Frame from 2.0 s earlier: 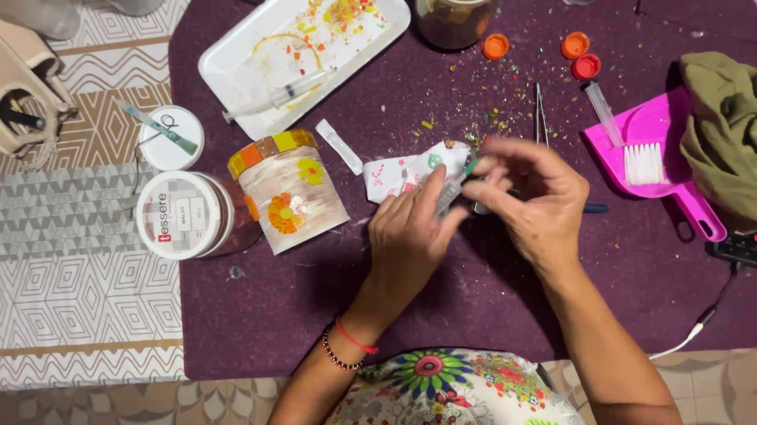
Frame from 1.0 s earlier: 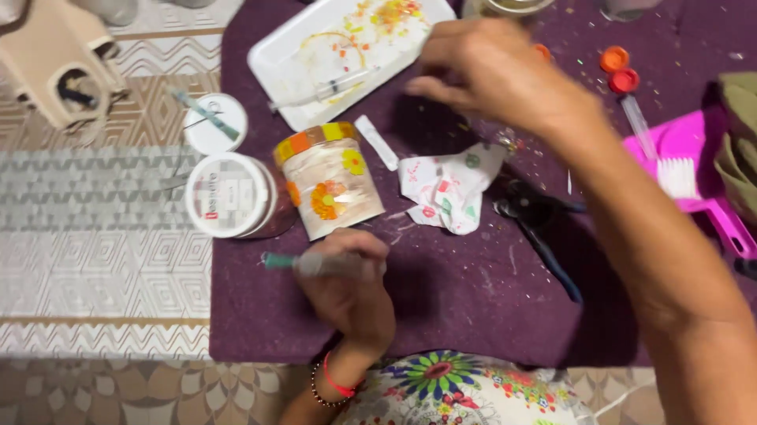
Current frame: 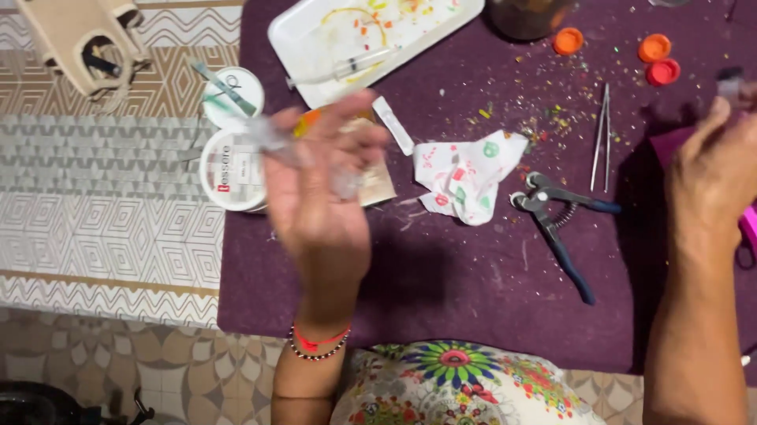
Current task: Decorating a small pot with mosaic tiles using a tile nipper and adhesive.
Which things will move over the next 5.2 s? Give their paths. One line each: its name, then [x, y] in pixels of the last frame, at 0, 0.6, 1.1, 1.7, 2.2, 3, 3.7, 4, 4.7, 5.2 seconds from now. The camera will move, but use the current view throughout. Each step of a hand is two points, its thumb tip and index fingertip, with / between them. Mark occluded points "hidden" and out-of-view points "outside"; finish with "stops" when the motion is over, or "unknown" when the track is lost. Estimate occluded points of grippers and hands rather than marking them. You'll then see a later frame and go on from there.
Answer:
clear syringe barrel with green tip: [282, 144] [439, 158] [445, 155] [464, 157] [463, 144] [533, 42] [312, 7] [334, 51] stops
syringe plunger with black tip: [733, 99] [502, 210] [494, 209] [509, 227] [485, 191] [530, 120] [274, 40] [299, 66] [294, 69] [290, 71]
narrow white wrapper: [394, 125] [394, 125] [394, 125] [394, 125] [394, 125] [394, 125] [394, 125] [390, 123] [471, 62] [469, 234]
left hand: [315, 144]/[318, 126] [450, 143]/[492, 153] [471, 156]/[480, 162] [499, 179]/[507, 190] [481, 185]/[489, 149] [460, 292]/[433, 210] [287, 54]/[291, 25] [282, 65]/[299, 54] outside [437, 232]/[453, 226]
right hand: [720, 105]/[726, 97] [495, 214]/[507, 201] [489, 219]/[491, 206] [500, 233]/[534, 255] [490, 207]/[490, 183] [517, 170]/[506, 149] [399, 121]/[405, 117] [395, 144]/[405, 122] [455, 84]/[457, 75] [505, 251]/[494, 230]

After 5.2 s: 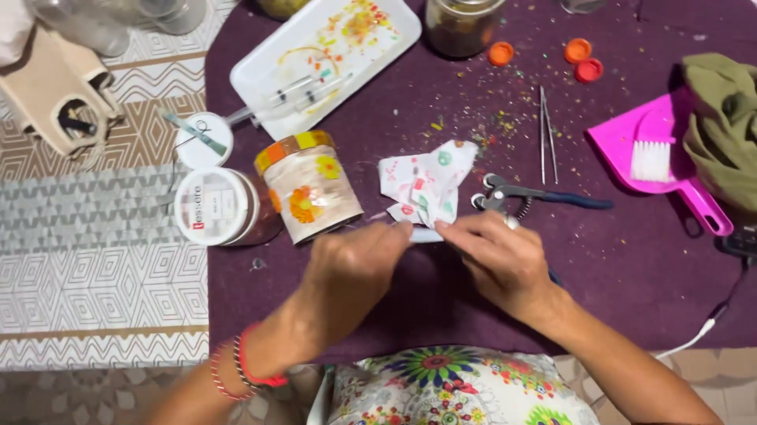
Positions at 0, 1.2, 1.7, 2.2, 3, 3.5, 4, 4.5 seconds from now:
narrow white wrapper: [425, 235] [358, 49] stops
printed white paper towel: [426, 183] [430, 174] [476, 176] [656, 58] [664, 84] stops
orange bottle cap: [500, 53] [500, 53] [500, 53] [496, 65] [488, 85] [478, 105] [486, 100] [407, 72]
orange bottle cap: [577, 50] [577, 50] [577, 50] [577, 50] [553, 55] [509, 79] [514, 77] [440, 71]
left hand: [395, 237]/[408, 230] [459, 192]/[429, 157] [466, 194]/[476, 188] [510, 69]/[523, 37] [496, 88]/[509, 63] [484, 120]/[481, 84] [482, 118]/[453, 43] [409, 71]/[409, 52]
right hand: [457, 246]/[443, 228] [488, 163]/[478, 147] [467, 216]/[473, 187] [634, 67]/[657, 71] [546, 68]/[552, 36] [500, 94]/[520, 83] [497, 86]/[505, 72] [436, 77]/[441, 68]

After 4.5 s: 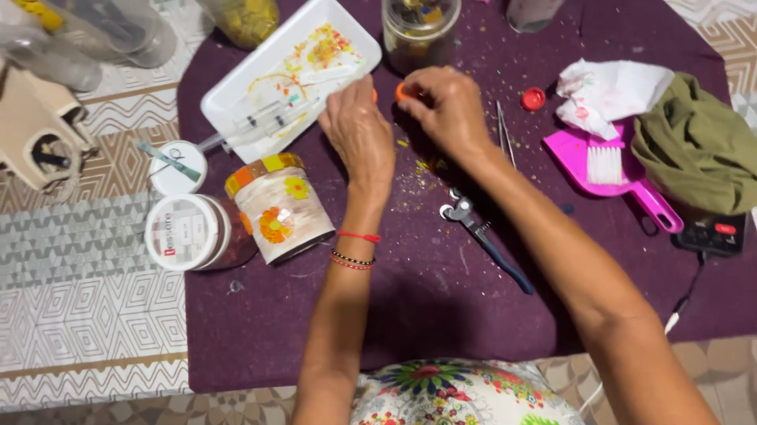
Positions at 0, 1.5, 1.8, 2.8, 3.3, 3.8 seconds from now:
red bottle cap: [533, 99] [358, 119] [360, 120] [367, 123] stops
clear jar of dark tiles: [420, 29] [420, 29] [414, 32] outside outside outside
clear jar of yellow tiles: [244, 19] [244, 19] [244, 19] [253, 1] [237, 2] [243, 5]
left hand: [374, 93]/[372, 76] [391, 151]/[394, 84] [393, 105]/[398, 98] outside outside [226, 11]/outside
right hand: [400, 98]/[404, 90] [362, 117]/[369, 123] [412, 54]/outside outside unknown

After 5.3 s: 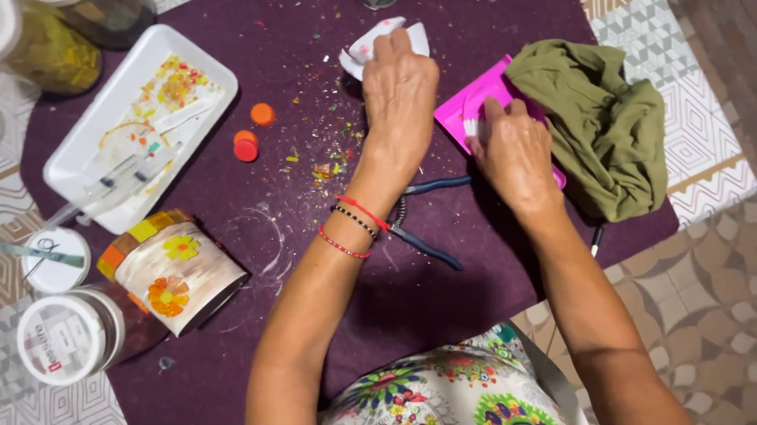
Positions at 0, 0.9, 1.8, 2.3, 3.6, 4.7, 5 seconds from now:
printed white paper towel: [381, 50] [407, 64] [298, 132] [256, 181] [316, 156] [249, 139] [333, 174]
pink dustpan: [487, 112] [494, 123] [455, 154] stops
small pink brush with white bristles: [475, 118] [456, 118] [441, 50] [436, 130] [378, 207] [411, 201] [395, 193]
metal tweezers: [397, 129] [397, 129] [397, 103] [364, 122] [313, 167] [356, 146] [324, 153]
left hand: [407, 72]/[409, 72] [389, 93]/[378, 96] [294, 129]/[283, 137] [257, 197]/[225, 192] [313, 180]/[264, 152] [243, 158]/[203, 140] [318, 180]/[314, 173]
right hand: [471, 141]/[489, 117] [437, 145]/[435, 130] [418, 74]/[416, 73] [404, 142]/[407, 144] [348, 213]/[346, 185] [384, 207]/[376, 178] [375, 185]/[365, 174]

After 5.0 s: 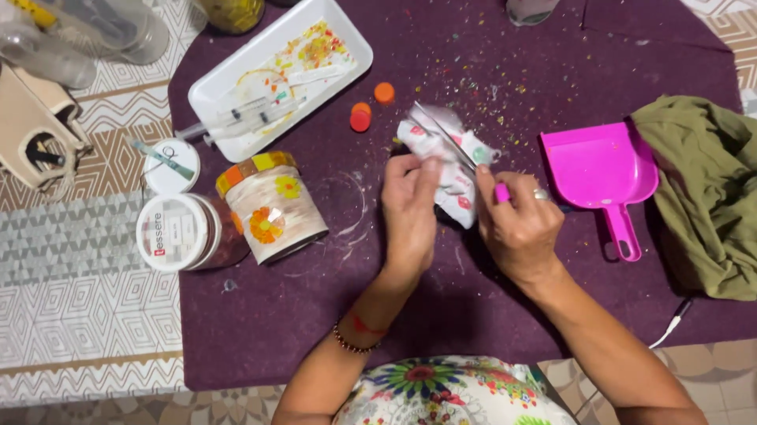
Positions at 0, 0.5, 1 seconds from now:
printed white paper towel: [447, 159] [440, 150] [452, 143]
small pink brush with white bristles: [503, 195] [486, 208] [492, 226]
metal tweezers: [447, 138] [435, 154] [447, 154]
left hand: [430, 161]/[424, 155] [440, 168]/[437, 156] [444, 164]/[440, 156]
right hand: [484, 181]/[479, 168] [452, 201]/[459, 181] [459, 213]/[457, 215]

